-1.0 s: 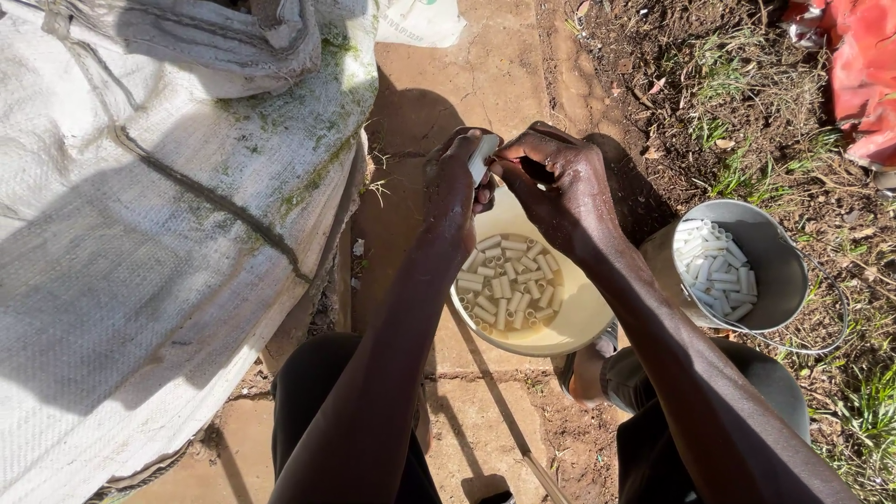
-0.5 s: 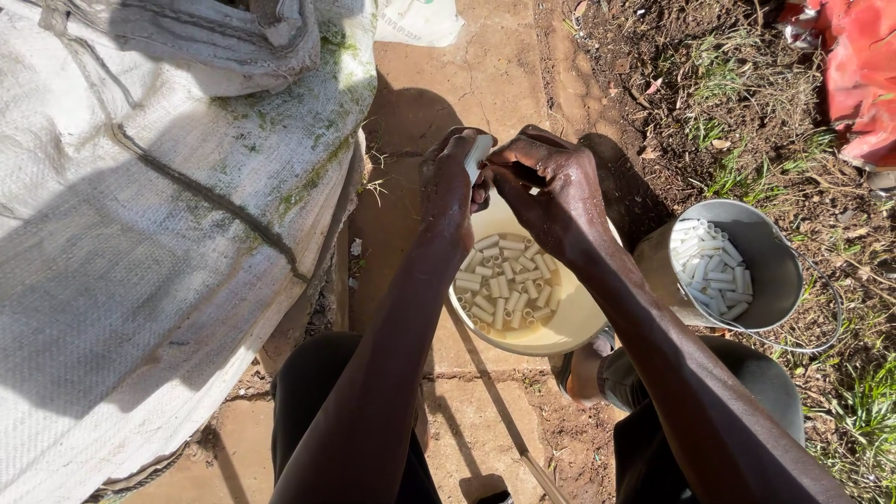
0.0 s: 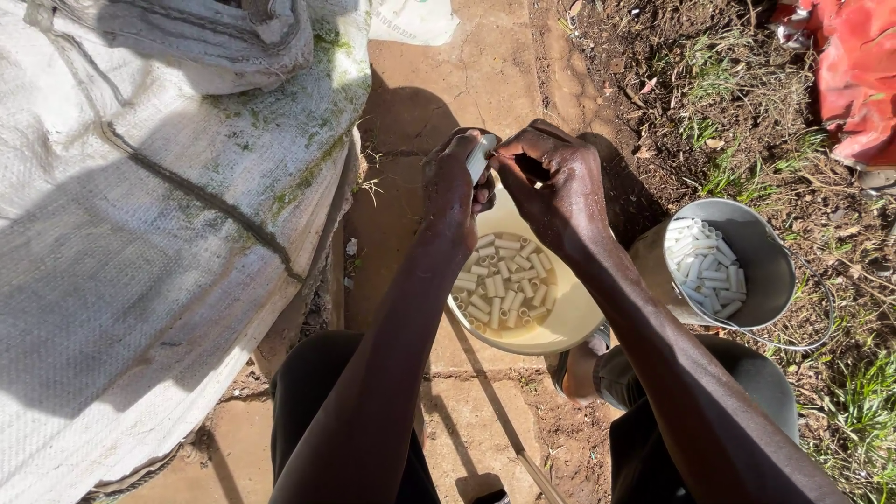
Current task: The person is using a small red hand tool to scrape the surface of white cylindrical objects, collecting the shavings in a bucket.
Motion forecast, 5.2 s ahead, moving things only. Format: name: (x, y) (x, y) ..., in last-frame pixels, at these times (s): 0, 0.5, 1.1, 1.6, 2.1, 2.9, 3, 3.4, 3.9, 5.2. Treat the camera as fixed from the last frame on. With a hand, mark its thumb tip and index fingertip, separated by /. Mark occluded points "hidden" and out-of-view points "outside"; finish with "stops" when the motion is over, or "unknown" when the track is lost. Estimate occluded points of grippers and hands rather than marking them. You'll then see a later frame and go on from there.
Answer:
white cylindrical tube: (479, 157) (476, 155) (487, 159) (483, 162) (481, 161) (487, 158) (490, 163) (487, 159) (490, 160) (503, 145)
small red scraping tool: (519, 164) (514, 162) (520, 154) (515, 164) (515, 167) (515, 167) (524, 158) (515, 167) (554, 128) (545, 153)
left hand: (475, 135)/(488, 147) (471, 140)/(487, 150) (483, 136)/(495, 147) (476, 141)/(491, 154) (477, 136)/(488, 149) (484, 139)/(497, 147) (487, 139)/(496, 148) (482, 142)/(492, 149) (482, 130)/(505, 137) (497, 142)/(507, 122)
right hand: (504, 137)/(513, 149) (476, 175)/(489, 161) (507, 157)/(504, 150) (494, 156)/(491, 149) (494, 164)/(488, 162) (497, 170)/(494, 165) (510, 154)/(503, 155) (499, 166)/(495, 162) (545, 132)/(536, 121) (546, 118)/(539, 117)

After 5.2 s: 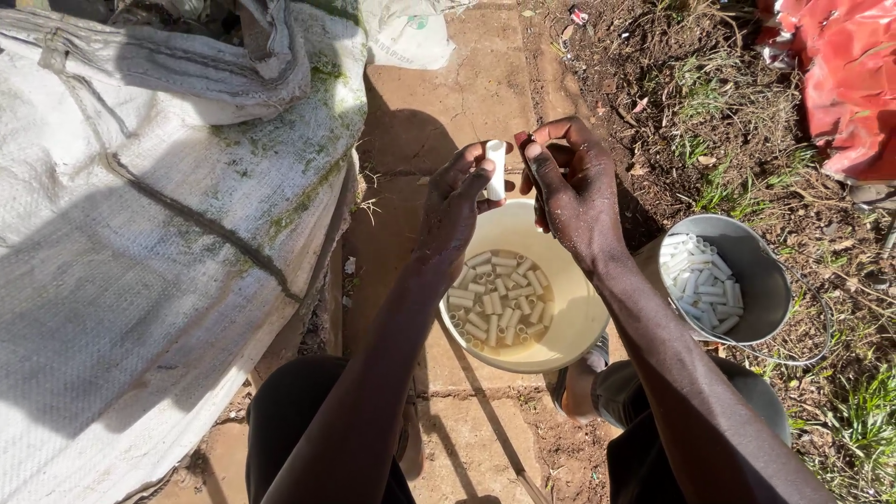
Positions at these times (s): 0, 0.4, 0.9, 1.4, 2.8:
white cylindrical tube: (494, 168) (490, 184) (483, 172) (446, 157) (503, 171)
small red scraping tool: (533, 176) (529, 186) (516, 192) (480, 174) (488, 175)
left hand: (489, 165)/(499, 146) (487, 163)/(508, 158) (515, 162)/(503, 176) (464, 135)/(468, 148) (469, 156)/(471, 147)
right hand: (533, 144)/(527, 142) (525, 150)/(521, 146) (528, 150)/(535, 128) (483, 177)/(477, 161) (490, 182)/(499, 177)

